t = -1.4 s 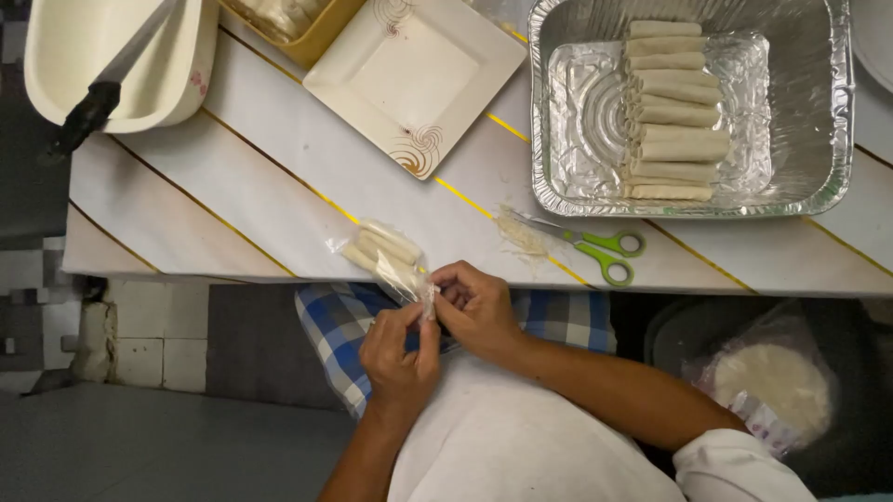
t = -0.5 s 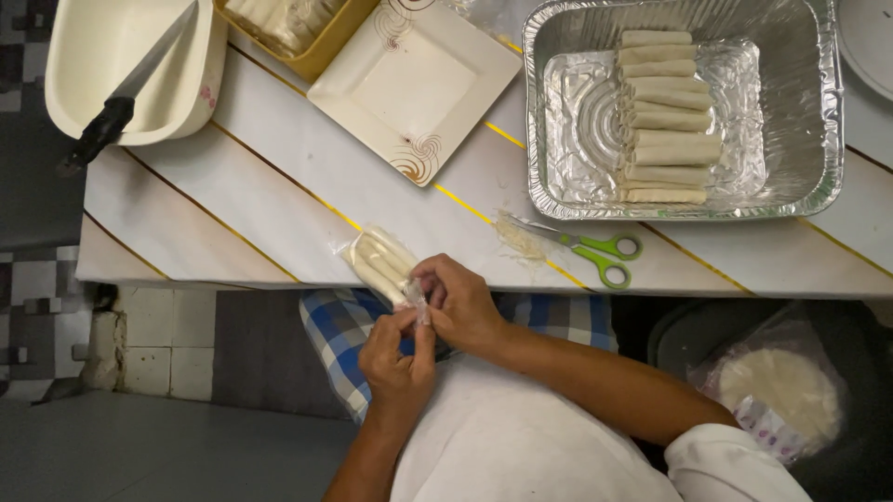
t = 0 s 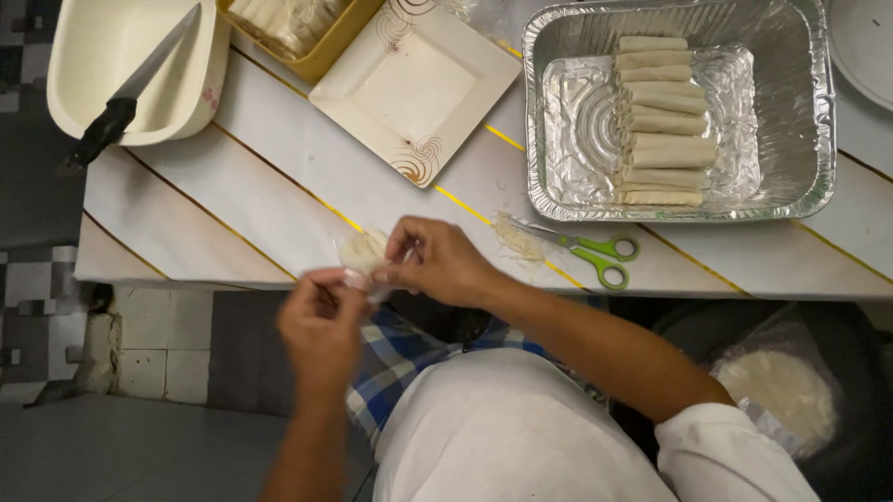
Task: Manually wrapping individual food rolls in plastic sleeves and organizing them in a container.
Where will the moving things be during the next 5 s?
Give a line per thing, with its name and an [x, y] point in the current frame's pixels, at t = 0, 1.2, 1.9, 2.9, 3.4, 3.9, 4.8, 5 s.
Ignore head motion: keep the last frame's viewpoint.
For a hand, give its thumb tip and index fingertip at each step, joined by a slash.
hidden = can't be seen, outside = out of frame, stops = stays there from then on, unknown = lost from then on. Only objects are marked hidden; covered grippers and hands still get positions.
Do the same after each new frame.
clear plastic bag of spring rolls: [366, 258] [315, 242] [314, 252] [324, 260] [328, 269] [322, 261] [333, 243] [341, 238]
left hand: [357, 285]/[353, 278] [281, 212]/[276, 213] [347, 267]/[328, 239] [369, 265]/[352, 258] [316, 235]/[317, 240] [291, 217]/[302, 221] [306, 214]/[310, 216] [313, 216]/[314, 220]
right hand: [383, 278]/[390, 258] [306, 235]/[326, 227] [276, 239]/[292, 232] [317, 257]/[315, 238] [259, 261]/[298, 252] [294, 266]/[315, 259] [329, 245]/[329, 233] [348, 212]/[352, 205]

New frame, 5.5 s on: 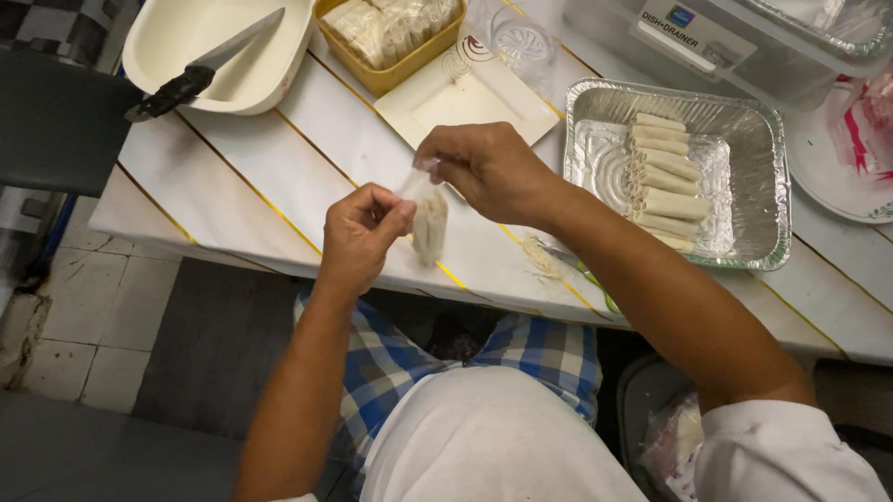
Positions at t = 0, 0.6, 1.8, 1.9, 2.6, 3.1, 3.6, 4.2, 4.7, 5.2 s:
clear plastic bag of spring rolls: [427, 223] [414, 234] [396, 250] [397, 249] [422, 241] [398, 243] [399, 247] [403, 241] [421, 234] [431, 233]
left hand: [415, 203]/[407, 215] [371, 209]/[432, 217] [350, 234]/[363, 224] [349, 235]/[361, 222] [370, 241]/[418, 238] [330, 220]/[376, 254] [330, 218]/[371, 252] [342, 232]/[383, 218] [379, 222]/[406, 204] [436, 248]/[417, 193]
right hand: [429, 165]/[423, 167] [426, 183]/[426, 194] [451, 276]/[452, 240] [440, 254]/[445, 247] [433, 180]/[435, 193] [448, 214]/[457, 223] [459, 245]/[459, 239] [444, 230]/[451, 236] [438, 224]/[461, 207] [454, 205]/[465, 195]

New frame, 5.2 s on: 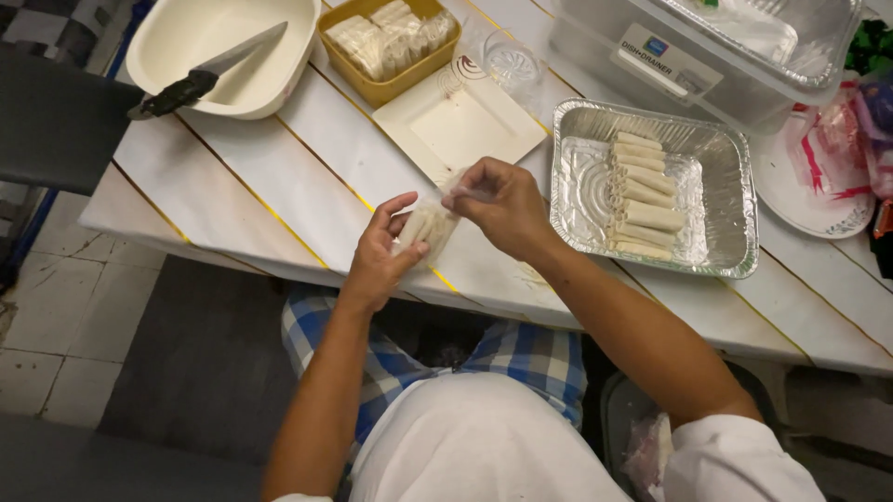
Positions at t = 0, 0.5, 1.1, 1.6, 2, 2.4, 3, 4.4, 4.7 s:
clear plastic bag of spring rolls: [426, 231] [427, 227] [427, 234] [429, 237] [435, 236] [429, 235] [425, 233] [360, 252] [361, 258]
left hand: [429, 247]/[412, 195] [440, 242]/[431, 198] [430, 245]/[430, 214] [427, 236]/[428, 215] [430, 221]/[428, 212] [421, 202]/[421, 201] [427, 225]/[415, 206] [316, 228]/[315, 240] [310, 233]/[314, 245]
right hand: [449, 204]/[459, 195] [444, 202]/[458, 193] [460, 220]/[458, 220] [456, 220]/[458, 218] [456, 201]/[464, 199] [458, 216]/[451, 222] [439, 212]/[432, 206] [412, 277]/[416, 263] [417, 265]/[415, 260]

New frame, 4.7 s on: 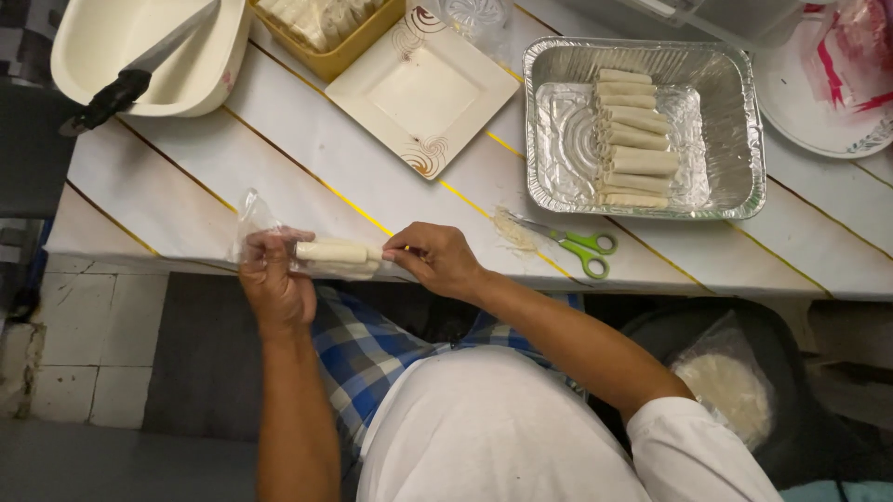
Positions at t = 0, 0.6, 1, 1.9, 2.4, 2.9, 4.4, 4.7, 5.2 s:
clear plastic bag of spring rolls: [328, 254] [328, 232] [339, 227] [356, 241] [359, 242] [367, 227] [395, 206] [394, 222] [409, 223]
left hand: [269, 235]/[277, 247] [263, 205]/[275, 211] [269, 203]/[291, 210] [324, 220]/[327, 225] [311, 218]/[330, 227] [293, 209]/[313, 217] [418, 240]/[392, 180] [414, 250]/[383, 185] [417, 240]/[396, 192]
right hand: [388, 253]/[386, 248] [384, 273]/[389, 249] [394, 257]/[396, 248] [405, 259]/[411, 244] [412, 247]/[411, 241] [420, 223]/[423, 223] [411, 225]/[414, 178] [405, 222]/[397, 199] [426, 222]/[424, 203]

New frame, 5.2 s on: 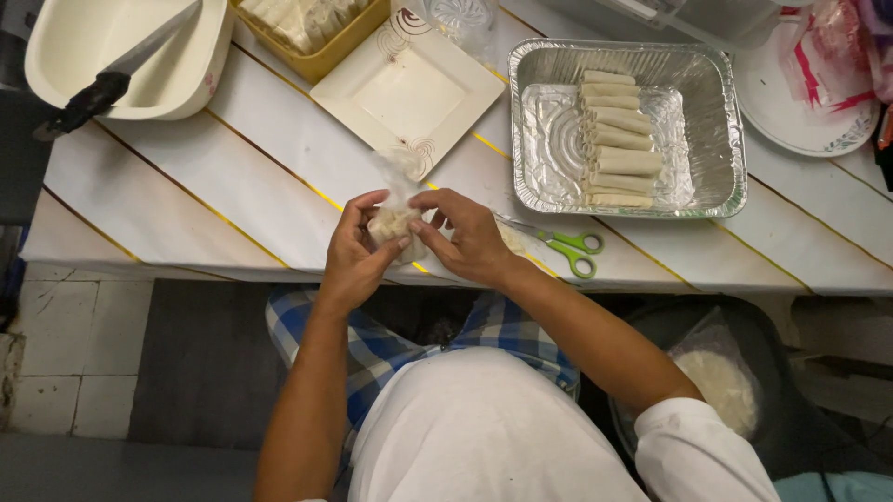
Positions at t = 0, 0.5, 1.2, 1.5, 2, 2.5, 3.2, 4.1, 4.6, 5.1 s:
clear plastic bag of spring rolls: [395, 226] [402, 239] [392, 224] [387, 229] [391, 241] [367, 251] [372, 232] [383, 234] [379, 242] [382, 245]
left hand: [404, 243]/[381, 195] [424, 258]/[401, 209] [420, 246]/[400, 206] [407, 240]/[393, 212] [390, 226]/[382, 217] [343, 232]/[337, 225] [339, 222]/[328, 226] [348, 222]/[341, 228] [348, 230]/[340, 236] [351, 236]/[343, 237]
right hand: [412, 225]/[410, 205] [416, 227]/[418, 202] [412, 211]/[408, 182] [411, 255]/[411, 218] [416, 255]/[413, 230] [395, 274]/[399, 235] [422, 227]/[417, 227] [425, 250]/[425, 243] [417, 269]/[421, 241] [429, 259]/[427, 242]

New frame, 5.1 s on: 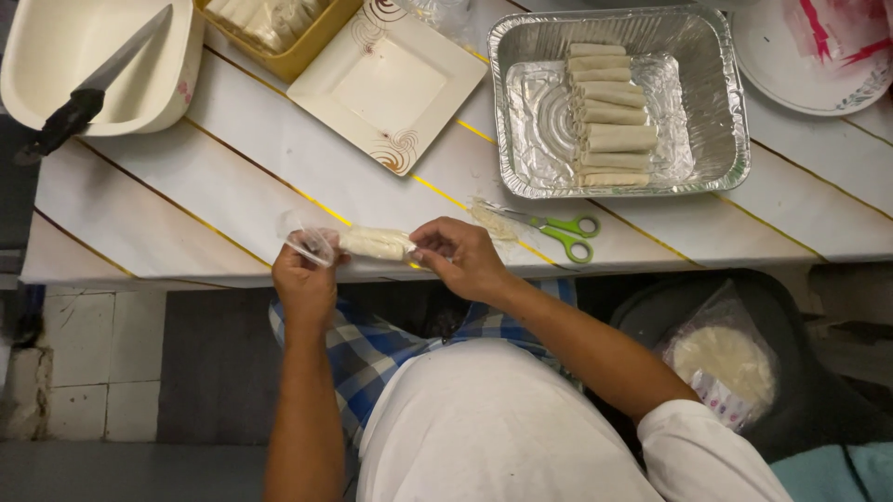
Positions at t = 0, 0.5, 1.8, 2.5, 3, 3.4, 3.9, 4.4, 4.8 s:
clear plastic bag of spring rolls: [368, 244] [373, 246] [405, 221] [412, 229] [418, 236] [410, 236] [413, 250] [412, 254] [420, 266]
left hand: [338, 237]/[329, 238] [344, 243]/[335, 244] [405, 200]/[395, 205] [415, 191]/[403, 191] [405, 240]/[389, 190] [419, 247]/[418, 212] [375, 227]/[422, 212] [392, 239]/[423, 225] [396, 261]/[439, 240]
right hand: [416, 255]/[413, 238] [422, 240]/[419, 237] [411, 248]/[418, 192] [395, 229]/[405, 233] [410, 178]/[396, 191] [406, 162]/[392, 148] [387, 154]/[358, 152] [431, 122]/[419, 142] [451, 110]/[445, 113]

